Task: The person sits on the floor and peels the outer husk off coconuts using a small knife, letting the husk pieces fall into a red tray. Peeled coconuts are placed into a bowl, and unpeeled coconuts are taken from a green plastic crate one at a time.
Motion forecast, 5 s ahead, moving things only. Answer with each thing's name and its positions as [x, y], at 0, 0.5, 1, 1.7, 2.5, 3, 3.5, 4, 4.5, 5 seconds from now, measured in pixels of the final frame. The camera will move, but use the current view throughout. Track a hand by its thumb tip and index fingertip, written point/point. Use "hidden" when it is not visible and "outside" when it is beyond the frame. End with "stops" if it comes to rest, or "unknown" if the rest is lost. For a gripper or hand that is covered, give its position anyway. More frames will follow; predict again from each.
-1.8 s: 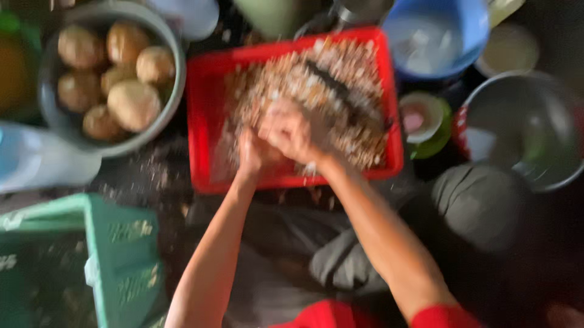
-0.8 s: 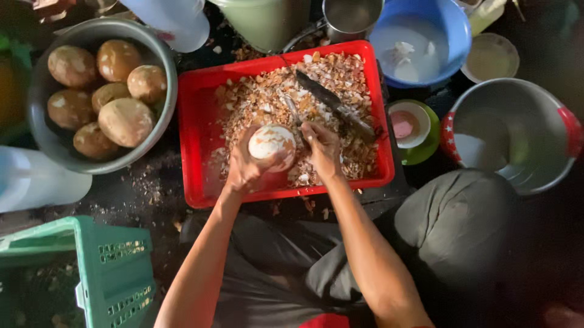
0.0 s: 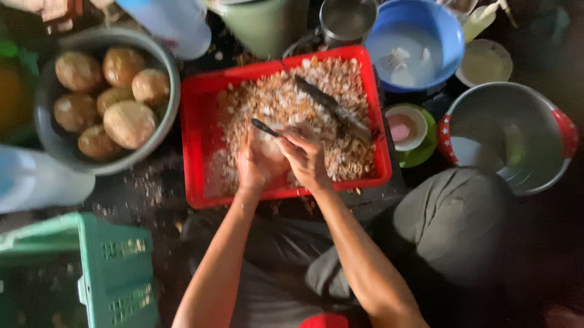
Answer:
small peeling knife: [271, 131] [282, 121] [284, 119] [272, 119] [313, 110] [268, 113] [261, 124] [253, 136] [274, 116] [298, 111]
left hand: [290, 154]/[260, 125] [291, 163]/[258, 119] [291, 156]/[260, 122] [287, 151]/[254, 122] [290, 159]/[262, 110] [294, 150]/[265, 125] [293, 157]/[265, 123] [294, 156]/[260, 126] [291, 150]/[267, 128] [293, 156]/[265, 130]
right hand: [287, 141]/[285, 135] [298, 133]/[294, 131] [291, 132]/[286, 129] [278, 133]/[280, 130] [319, 123]/[316, 117] [271, 125]/[271, 123] [295, 126]/[295, 125] [263, 132]/[265, 131] [276, 127]/[275, 126] [269, 133]/[270, 129]

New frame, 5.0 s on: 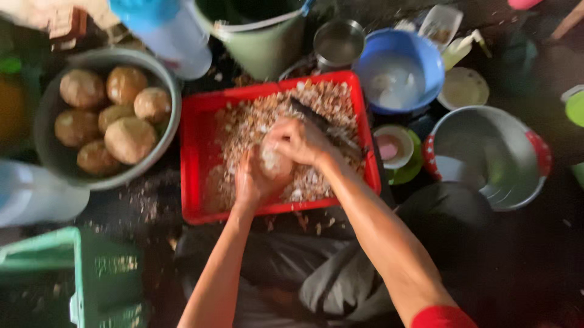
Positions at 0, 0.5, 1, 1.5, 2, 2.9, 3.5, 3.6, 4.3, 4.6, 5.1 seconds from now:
small peeling knife: [293, 130] [313, 126] [253, 140] [258, 152] [274, 144] [285, 135] [271, 140] [261, 153] [271, 151] [264, 148] [292, 136]
left hand: [287, 173]/[260, 148] [267, 170]/[262, 142] [288, 170]/[267, 148] [289, 167]/[262, 144] [294, 175]/[265, 145] [288, 178]/[265, 148] [287, 171]/[256, 145] [286, 170]/[256, 146] [288, 168]/[258, 142] [287, 167]/[259, 148] [289, 181]/[259, 134]
right hand: [265, 150]/[266, 147] [320, 130]/[312, 132] [272, 145]/[271, 143] [281, 153]/[280, 151] [287, 149]/[286, 146] [294, 149]/[292, 144] [278, 153]/[276, 151] [280, 156]/[280, 151] [283, 157]/[281, 152] [283, 158]/[283, 152] [301, 146]/[299, 151]

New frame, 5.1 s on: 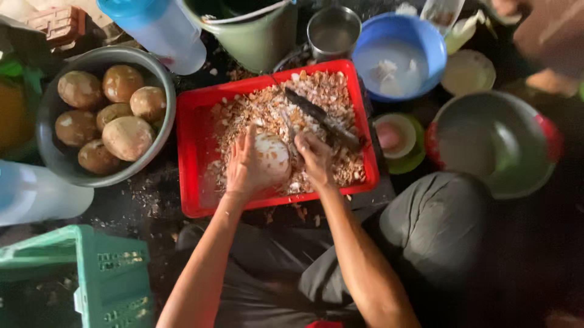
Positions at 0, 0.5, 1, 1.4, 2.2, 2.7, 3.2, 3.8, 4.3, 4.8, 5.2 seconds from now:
small peeling knife: [289, 128] [270, 139] [292, 129] [248, 153] [267, 133] [293, 125] [270, 134] [263, 153] [301, 123] stops
left hand: [287, 173]/[254, 127] [283, 170]/[255, 139] [284, 166]/[255, 144] [283, 167]/[264, 138] [282, 170]/[258, 134] [290, 170]/[261, 135] [289, 175]/[269, 141] [289, 162]/[264, 142] [286, 177]/[270, 135] stops
right hand: [299, 138]/[297, 142] [287, 146]/[285, 140] [299, 139]/[294, 135] [275, 151]/[276, 147] [277, 140]/[274, 137] [302, 135]/[297, 130] [276, 146]/[274, 142] [282, 153]/[281, 153] [303, 133]/[301, 128] [301, 137]/[296, 137] [280, 144]/[279, 139]

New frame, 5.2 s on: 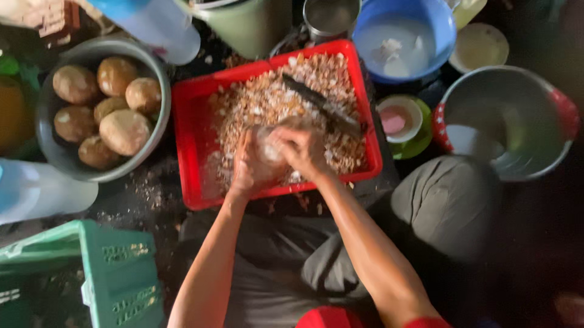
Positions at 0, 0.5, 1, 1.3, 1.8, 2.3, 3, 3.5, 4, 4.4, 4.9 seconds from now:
white peeled coconut: [269, 149] [272, 151] [269, 148] [275, 151] [274, 157] [257, 146] [270, 144] [274, 139] [270, 130] [253, 149] [207, 154]
white coconut flesh piece: hidden hidden hidden hidden hidden hidden hidden hidden [283, 128] [276, 153] [345, 69]
small peeling knife: [300, 108] [295, 108] [272, 123] [286, 124] [295, 115] [304, 137] stops
left hand: [288, 156]/[265, 127] [288, 170]/[263, 125] [257, 139]/[267, 128] [283, 163]/[271, 133] [290, 166]/[261, 130] [237, 140]/[254, 125] [284, 152]/[268, 118] [279, 145]/[263, 114] [238, 141]/[237, 110] [222, 140]/[232, 118] [179, 144]/[194, 134]
right hand: [278, 133]/[277, 127] [303, 123]/[300, 123] [279, 134]/[280, 128] [291, 130]/[287, 124] [301, 125]/[299, 122] [331, 118]/[334, 99] [277, 135]/[275, 110] [286, 129]/[275, 116] [300, 117]/[291, 103] [285, 154]/[273, 126] [351, 68]/[354, 64]

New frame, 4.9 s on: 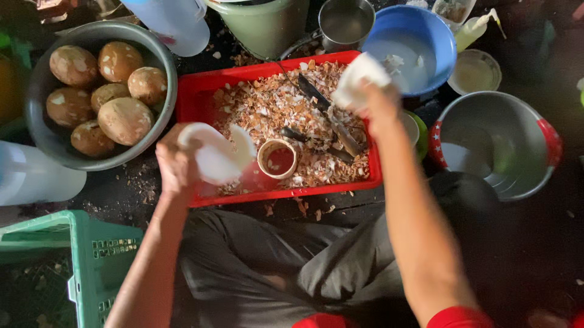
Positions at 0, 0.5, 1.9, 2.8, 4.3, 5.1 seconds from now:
white peeled coconut: [216, 153] [277, 142] [387, 68] [398, 77] stops
white coconut flesh piece: [360, 82] [386, 55] stops
large dark-bladed knife: [328, 112] [328, 112] [328, 112] [328, 112] [319, 106] [315, 125]
large pale brown coconut: [125, 120] [125, 120] [130, 118] [143, 118] [279, 143] [278, 144]
left hand: [185, 140]/[200, 131] [259, 141]/[254, 124] [150, 104]/[107, 86] [154, 119]/[121, 104] [299, 166]/[263, 118] [296, 160]/[267, 125]
right hand: [360, 81]/[362, 77] [311, 114]/[310, 100] [395, 58]/[388, 50] [325, 95]/[321, 97] [340, 119]/[346, 106] [333, 139]/[337, 124]

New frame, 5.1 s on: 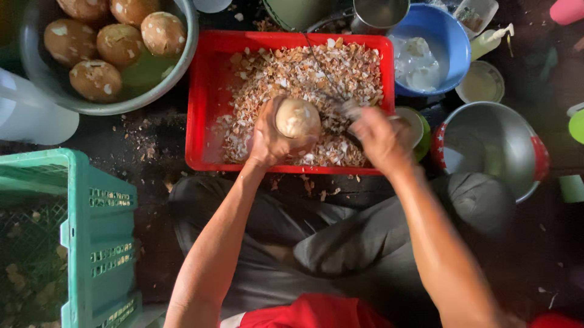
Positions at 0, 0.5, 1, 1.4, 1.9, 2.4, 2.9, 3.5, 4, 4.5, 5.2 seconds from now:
small peeling knife: [347, 137] [347, 137] [347, 137] [347, 137] [347, 137] [336, 116] [324, 103] [309, 102] [294, 102] [312, 102] [314, 102]
large dark-bladed knife: [342, 105] [318, 122] [347, 100] [352, 73] [353, 87] stops
large pale brown coconut: [297, 120] [293, 119] [295, 122] [293, 127] stops
left hand: [314, 139]/[289, 99] [313, 142]/[285, 95] [311, 152]/[273, 91] [305, 157]/[266, 97] [304, 154]/[268, 110] [308, 154]/[272, 101] [306, 151]/[275, 97] [307, 137]/[283, 105] [300, 133]/[272, 99] [309, 142]/[271, 99] [306, 152]/[279, 103]
right hand: [354, 122]/[360, 108] [349, 135]/[349, 123] [356, 125]/[363, 119] [361, 103]/[370, 83] [350, 141]/[351, 125] [338, 132]/[347, 112] [318, 126]/[320, 113] [299, 111]/[298, 104] [297, 120]/[297, 113] [310, 118]/[308, 110] [304, 118]/[303, 114]

